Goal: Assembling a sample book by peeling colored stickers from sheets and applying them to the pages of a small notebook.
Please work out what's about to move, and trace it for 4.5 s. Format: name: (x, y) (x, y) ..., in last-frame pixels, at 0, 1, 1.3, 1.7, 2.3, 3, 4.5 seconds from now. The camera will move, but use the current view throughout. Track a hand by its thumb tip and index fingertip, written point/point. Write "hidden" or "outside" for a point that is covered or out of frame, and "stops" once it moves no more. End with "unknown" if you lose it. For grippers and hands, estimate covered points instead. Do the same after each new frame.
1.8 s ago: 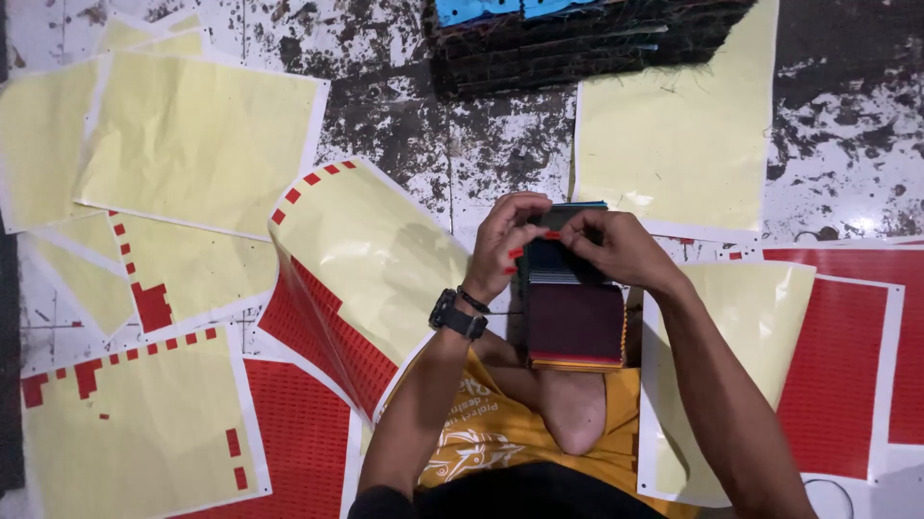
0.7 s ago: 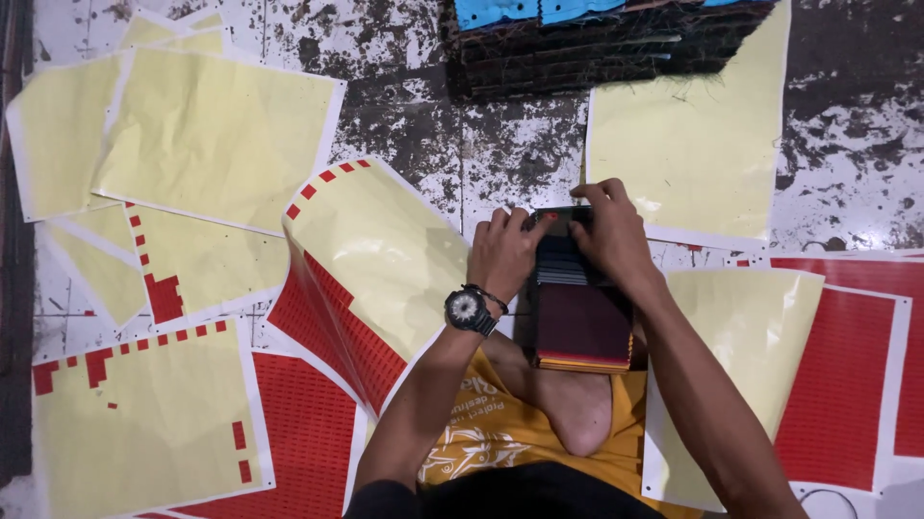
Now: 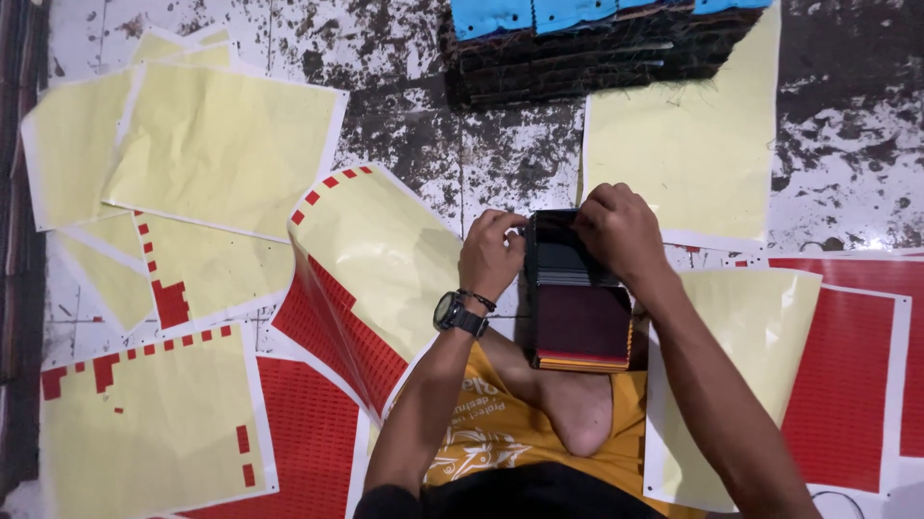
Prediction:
left hand: (509, 237)/(525, 226) (507, 196)/(517, 187) (511, 223)/(520, 216) (526, 237)/(543, 225) (532, 231)/(547, 226) (535, 226)/(542, 218) (514, 202)/(514, 193)
right hand: (585, 218)/(587, 220) (569, 230)/(566, 232) (566, 235)/(560, 231) (566, 230)/(560, 227) (575, 226)/(570, 216) (572, 219)/(576, 221) (578, 240)/(573, 243)

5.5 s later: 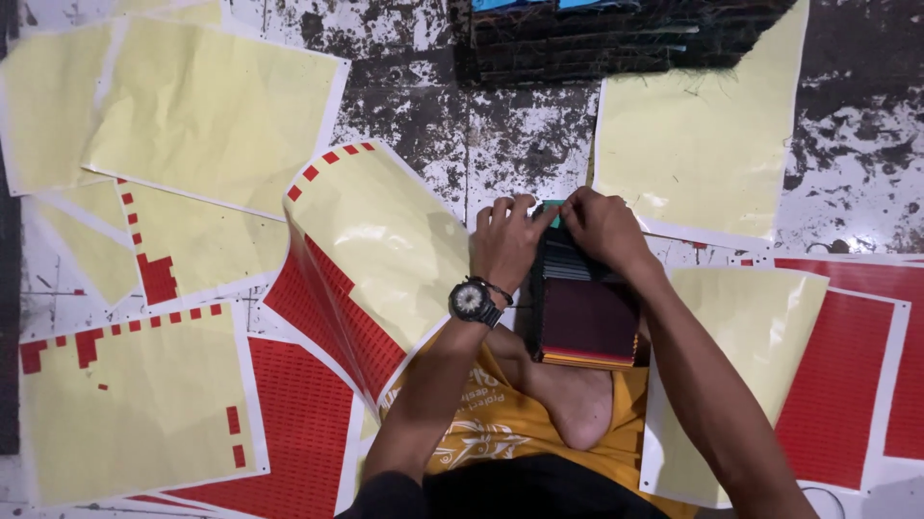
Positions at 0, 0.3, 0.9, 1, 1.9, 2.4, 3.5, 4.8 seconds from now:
fabric swatch book with blue cover: (586, 287) (586, 281) (588, 284) (588, 284) (587, 283) (586, 287) (594, 298) (574, 269)
left hand: (526, 216)/(551, 211) (529, 223)/(553, 209) (551, 215)/(573, 223) (551, 218)/(569, 231) (541, 264)/(543, 212) (569, 218)/(567, 211) (603, 270)/(616, 252) (541, 198)/(555, 187)
right hand: (569, 214)/(572, 213) (580, 221)/(587, 203) (596, 267)/(595, 253) (605, 278)/(588, 238) (608, 211)/(574, 197) (585, 240)/(585, 219) (651, 321)/(631, 298) (637, 241)/(645, 219)

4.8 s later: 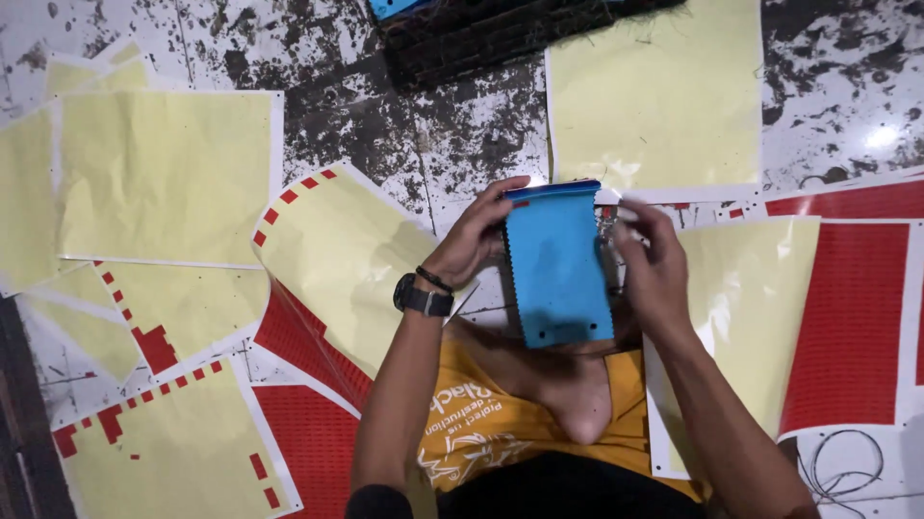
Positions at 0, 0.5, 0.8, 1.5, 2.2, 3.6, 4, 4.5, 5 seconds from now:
fabric swatch book with blue cover: (557, 265) (554, 256) (555, 262) (562, 270) (565, 278) outside outside outside outside
left hand: (510, 198)/(526, 179) (498, 158)/(518, 168) (500, 171)/(517, 188) (532, 213)/(526, 169) (536, 233)/(529, 187) outside outside outside outside
right hand: (617, 227)/(625, 199) (561, 198)/(571, 159) (547, 185)/(556, 177) (567, 209)/(564, 195) (573, 247)/(566, 216) outside outside outside outside

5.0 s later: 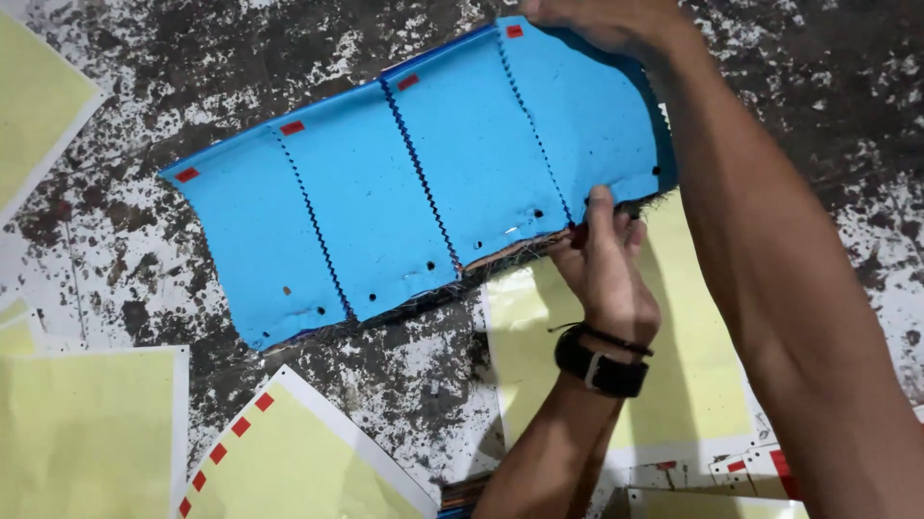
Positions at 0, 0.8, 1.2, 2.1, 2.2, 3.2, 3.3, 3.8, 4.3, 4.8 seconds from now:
fabric swatch book with blue cover: (585, 115) (590, 77) (588, 93) (640, 236) stops
curled red sticker sheet with yellow backing: (715, 505) (715, 505) (715, 505) (715, 505) (715, 505) (715, 505) (715, 505) (691, 513) (683, 474) (671, 473)
left hand: (598, 196)/(600, 215) (548, 58)/outside (554, 77)/(550, 14) (395, 475)/(409, 463) outside/(427, 490) outside outside outside outside outside
right hand: (517, 2)/outside outside (645, 76)/(608, 56) (601, 502)/(582, 448) outside/(551, 477) outside outside outside outside outside

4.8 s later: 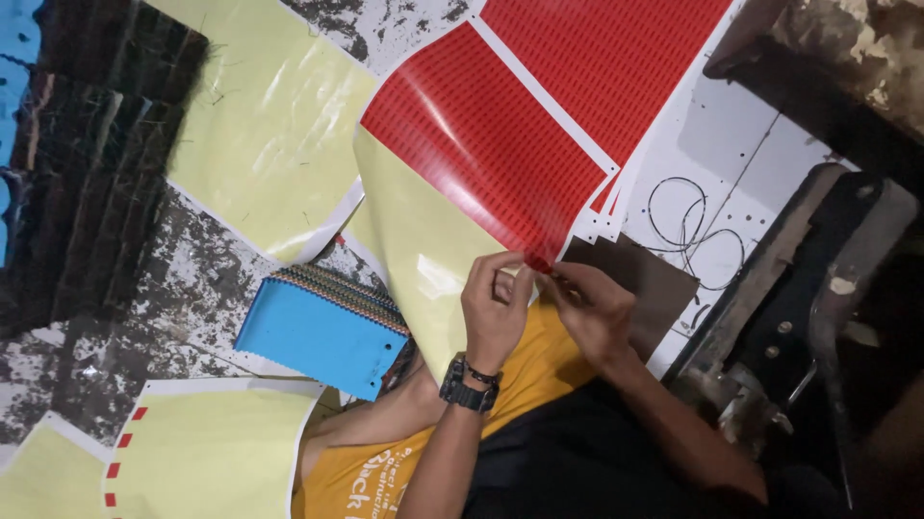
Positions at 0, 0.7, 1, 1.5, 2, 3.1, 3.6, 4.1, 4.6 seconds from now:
curled red sticker sheet with yellow backing: (469, 187) (462, 186) (466, 190) (476, 176) (481, 176) (493, 173) stops
left hand: (529, 268)/(524, 258) (521, 278)/(521, 271) (528, 296)/(519, 249) (531, 280)/(503, 241) (537, 278)/(498, 232) (514, 242)/(486, 206) (477, 233)/(473, 204) (469, 235)/(469, 206) (459, 243)/(465, 210)
right hand: (541, 277)/(550, 267) (530, 286)/(541, 266) (538, 286)/(542, 286) (536, 273)/(545, 264) (537, 264)/(548, 246) (548, 255)/(552, 248) (531, 245)/(548, 225) (533, 261)/(551, 258) (527, 245)/(543, 227)

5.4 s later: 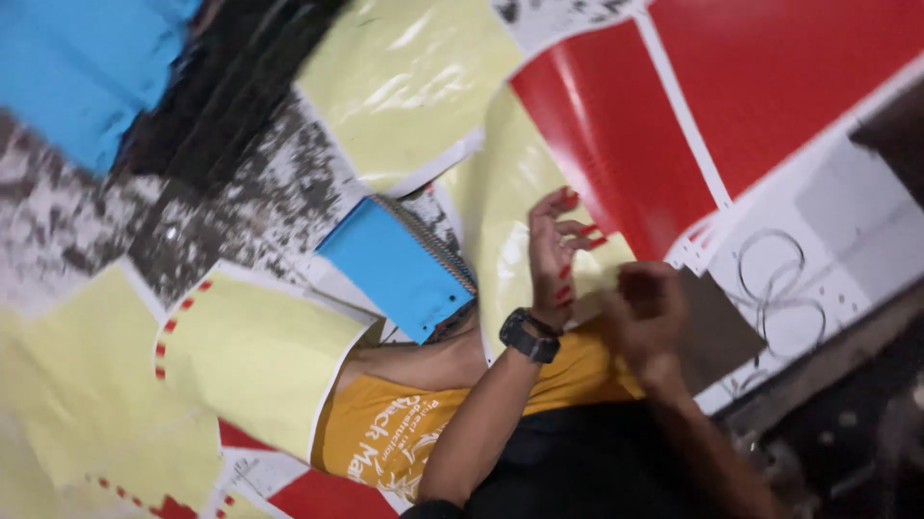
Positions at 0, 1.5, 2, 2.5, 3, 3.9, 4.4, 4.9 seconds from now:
fabric swatch book with blue cover: (397, 268) (374, 309) (383, 297) (376, 302) (376, 307) (385, 300) (386, 297) (374, 300)
small red sticker: hidden hidden hidden hidden (313, 291) (328, 272) (312, 281) (311, 271)
left hand: (543, 216)/(562, 190) (302, 321)/(306, 307) (321, 289)/(319, 275) (297, 315)/(281, 287) (314, 310)/(300, 279) (318, 310)/(315, 290) (314, 293)/(317, 279) (282, 307)/(275, 286)
right hand: (605, 291)/(629, 274) (338, 267)/(345, 265) (341, 264)/(327, 241) (324, 268)/(323, 263) (339, 281)/(338, 276) (341, 265)/(347, 265) (352, 254)/(325, 245) (319, 259)/(320, 258)

